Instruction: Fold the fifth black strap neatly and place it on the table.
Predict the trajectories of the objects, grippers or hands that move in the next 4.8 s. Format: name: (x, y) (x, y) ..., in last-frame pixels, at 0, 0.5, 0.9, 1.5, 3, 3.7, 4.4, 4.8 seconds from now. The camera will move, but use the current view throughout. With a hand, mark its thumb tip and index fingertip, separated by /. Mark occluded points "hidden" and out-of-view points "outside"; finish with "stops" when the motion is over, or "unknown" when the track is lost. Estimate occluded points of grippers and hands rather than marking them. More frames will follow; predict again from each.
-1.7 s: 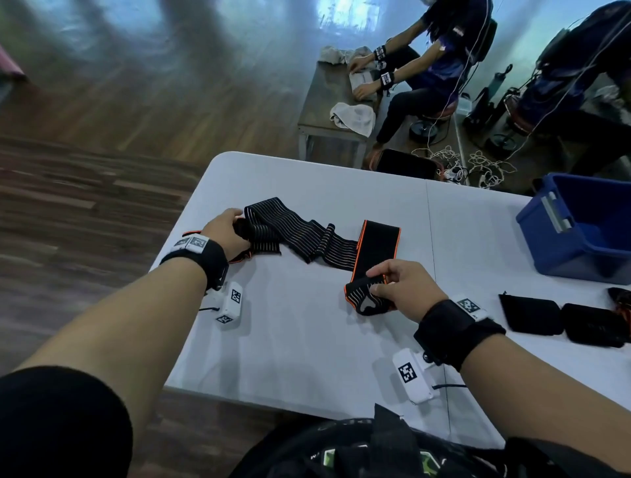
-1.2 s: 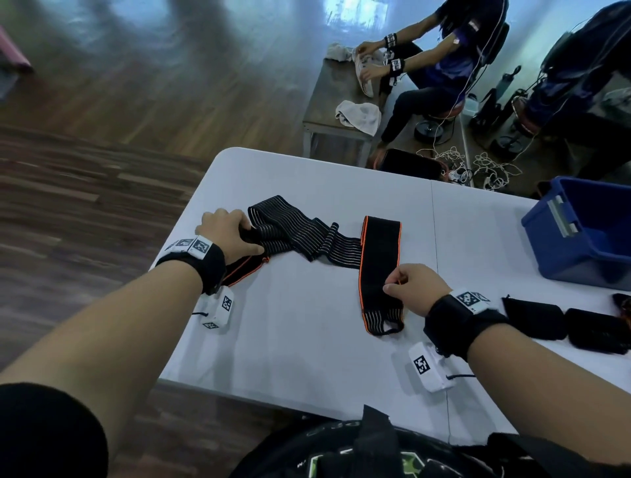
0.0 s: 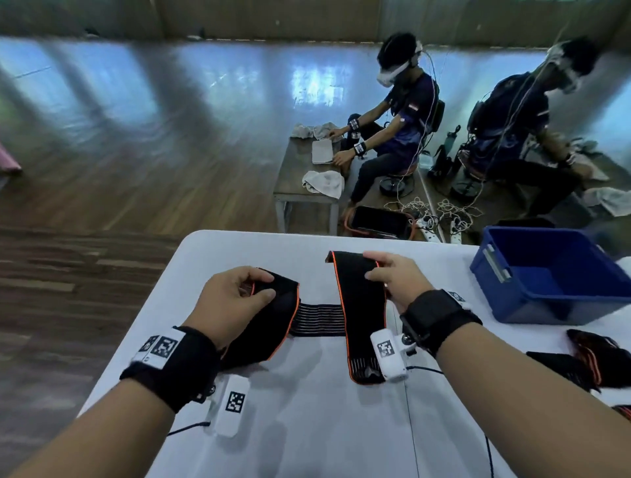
black strap with orange edges: (362, 310) (431, 283) (472, 324) (494, 306) (499, 203) (421, 357) (416, 365) (412, 347)
black strap with orange edges: (264, 323) (383, 294) (429, 318) (483, 310) (487, 208) (412, 343) (406, 349) (406, 349)
left hand: (271, 292)/(273, 283) (366, 255)/(369, 244) (414, 245)/(417, 242) (454, 262)/(460, 229) (481, 145)/(489, 132) (409, 430)/(412, 420) (401, 320)/(391, 313) (382, 295)/(375, 284)
right hand: (366, 276)/(361, 257) (437, 269)/(437, 233) (466, 299)/(465, 261) (504, 280)/(490, 245) (516, 156)/(517, 143) (445, 433)/(431, 410) (423, 327)/(421, 320) (436, 304)/(431, 297)

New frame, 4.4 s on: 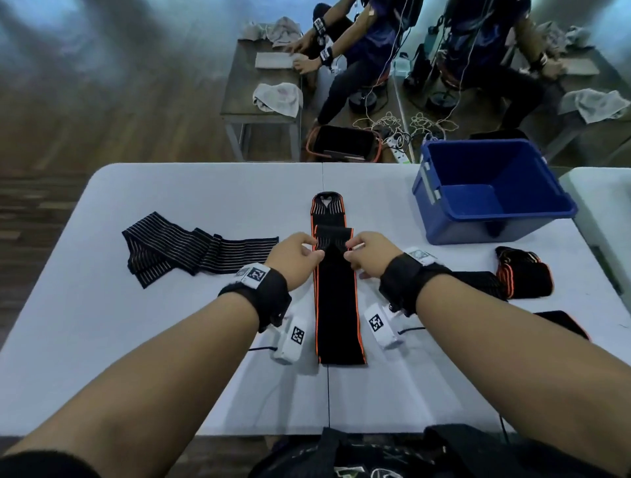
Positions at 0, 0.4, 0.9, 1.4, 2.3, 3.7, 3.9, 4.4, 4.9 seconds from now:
black strap with orange edges: (337, 294) (334, 277) (334, 277) (334, 277) (333, 281) (332, 275) (333, 274) (324, 280) (326, 284)
black strap with orange edges: (335, 281) (335, 281) (335, 281) (335, 281) (332, 275) (331, 269) (332, 268) (323, 275) (325, 278)
left hand: (322, 251)/(316, 244) (304, 227)/(300, 215) (310, 232)/(307, 218) (307, 299)/(316, 296) (316, 369)/(324, 341) (314, 339)/(321, 311) (324, 342)/(320, 313) (320, 320)/(302, 346) (319, 325)/(311, 324)
right hand: (348, 256)/(347, 249) (366, 231)/(361, 224) (355, 231)/(346, 223) (363, 294)/(355, 291) (358, 369)/(355, 334) (357, 344)/(348, 325) (353, 336)/(347, 322) (352, 318)/(354, 312) (348, 344)/(348, 313)

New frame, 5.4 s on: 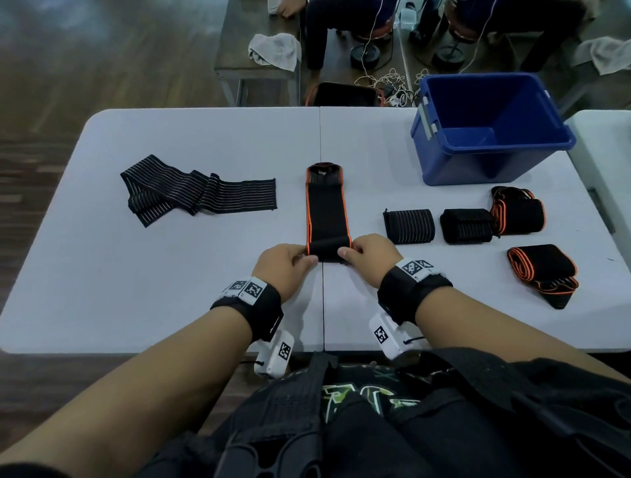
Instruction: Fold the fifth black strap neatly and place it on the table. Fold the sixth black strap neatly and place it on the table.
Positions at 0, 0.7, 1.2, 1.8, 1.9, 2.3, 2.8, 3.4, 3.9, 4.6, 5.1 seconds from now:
black strap with orange edges: (327, 215) (326, 225) (327, 220) (331, 229) (333, 230) (335, 227) (346, 250) (452, 289) (489, 286) hidden hidden
black strap with orange edges: (327, 213) (326, 223) (327, 218) (331, 228) (333, 228) (335, 225) (346, 248) (453, 287) (489, 284) hidden hidden
left hand: (314, 255)/(310, 260) (311, 249)/(309, 246) (311, 250)/(313, 243) (310, 226)/(301, 251) (310, 223)/(302, 249) (317, 221)/(320, 220) (326, 246)/(316, 260) (423, 261)/(405, 269) (414, 233)/(415, 213) (270, 230)/(261, 224) (154, 228)/(150, 222)
right hand: (342, 248)/(356, 264) (333, 267)/(342, 253) (337, 238)/(352, 252) (348, 240)/(354, 256) (352, 235)/(354, 256) (349, 238)/(356, 228) (363, 252)/(360, 250) (446, 300)/(469, 279) (488, 300)/(512, 277) (343, 224)/(354, 209) (270, 218)/(283, 211)

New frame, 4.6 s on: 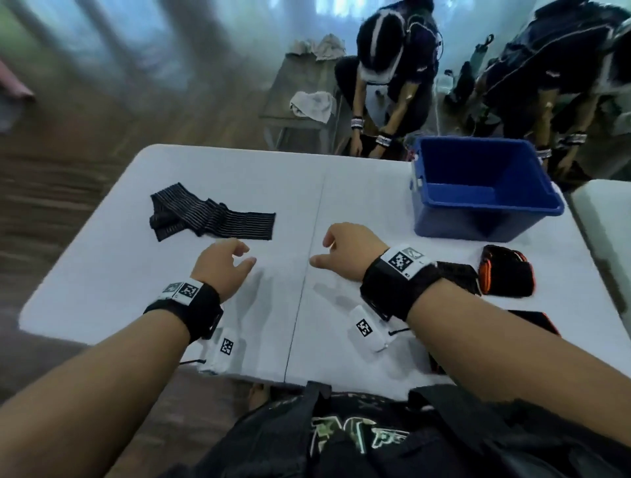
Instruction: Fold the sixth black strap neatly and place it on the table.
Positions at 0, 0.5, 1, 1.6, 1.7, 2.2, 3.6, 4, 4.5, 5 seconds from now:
black strap with grey stripes: (201, 216) (201, 216) (208, 217) (199, 215) (197, 216) (193, 176) (248, 136) (239, 136) (244, 163) (272, 163)
left hand: (254, 258)/(248, 251) (161, 242)/(160, 238) (166, 240)/(172, 232) (159, 239)/(157, 247) (156, 236)/(157, 242) (118, 100)/(130, 98) outside outside (204, 72)/(196, 19) (243, 90)/(246, 47)
right hand: (311, 260)/(328, 248) (257, 247)/(271, 242) (262, 244)/(259, 224) (271, 239)/(270, 240) (268, 234)/(266, 236) (197, 88)/(188, 74) outside outside (223, 25)/outside (259, 260)/(252, 237)

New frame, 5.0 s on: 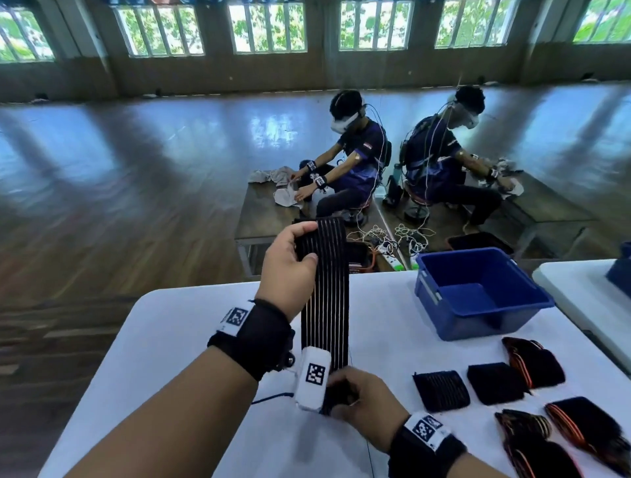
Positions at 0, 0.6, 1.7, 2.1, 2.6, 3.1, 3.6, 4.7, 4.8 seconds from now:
black strap with grey stripes: (326, 307) (346, 385) (341, 389) (342, 390) (343, 388) (344, 388) (341, 379) stops
left hand: (311, 258)/(316, 228) (321, 302)/(330, 288) outside/(337, 477) outside (342, 469)/(328, 454) outside/(340, 448) (332, 450)/(326, 468) (335, 465)/(327, 423) (334, 460)/(327, 423)
right hand: (335, 415)/(325, 390) (376, 477)/(373, 457) outside/(384, 470) outside (378, 465)/(382, 476) outside/(375, 463) (371, 441)/(379, 460) (373, 457)/(366, 440) (375, 456)/(366, 436)

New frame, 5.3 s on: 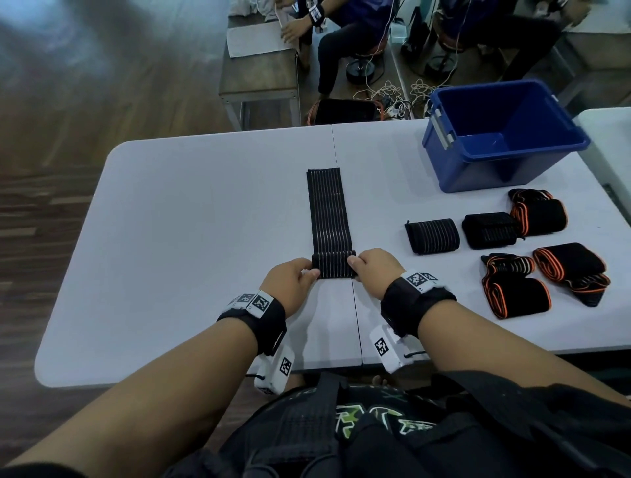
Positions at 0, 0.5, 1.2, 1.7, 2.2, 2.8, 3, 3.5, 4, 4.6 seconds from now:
black strap with grey stripes: (329, 225) (334, 237) (339, 235) (332, 247) (329, 253) (326, 247) (327, 255) (325, 265) (311, 265) (374, 265)
left hand: (315, 267)/(312, 275) (320, 270)/(308, 282) (325, 277)/(323, 257) (324, 270)/(317, 287) (323, 280)/(311, 266) (316, 277)/(316, 264) (312, 266)/(308, 287) (310, 272)/(302, 282) (309, 287)/(303, 251) (363, 279)/(371, 251)
right hand: (351, 256)/(360, 278) (352, 262)/(364, 269) (355, 281)/(354, 262) (354, 262)/(365, 285) (352, 265)/(364, 260) (345, 275)/(347, 267) (344, 261)/(358, 276) (329, 265)/(352, 271) (317, 276)/(316, 241) (382, 276)/(388, 260)

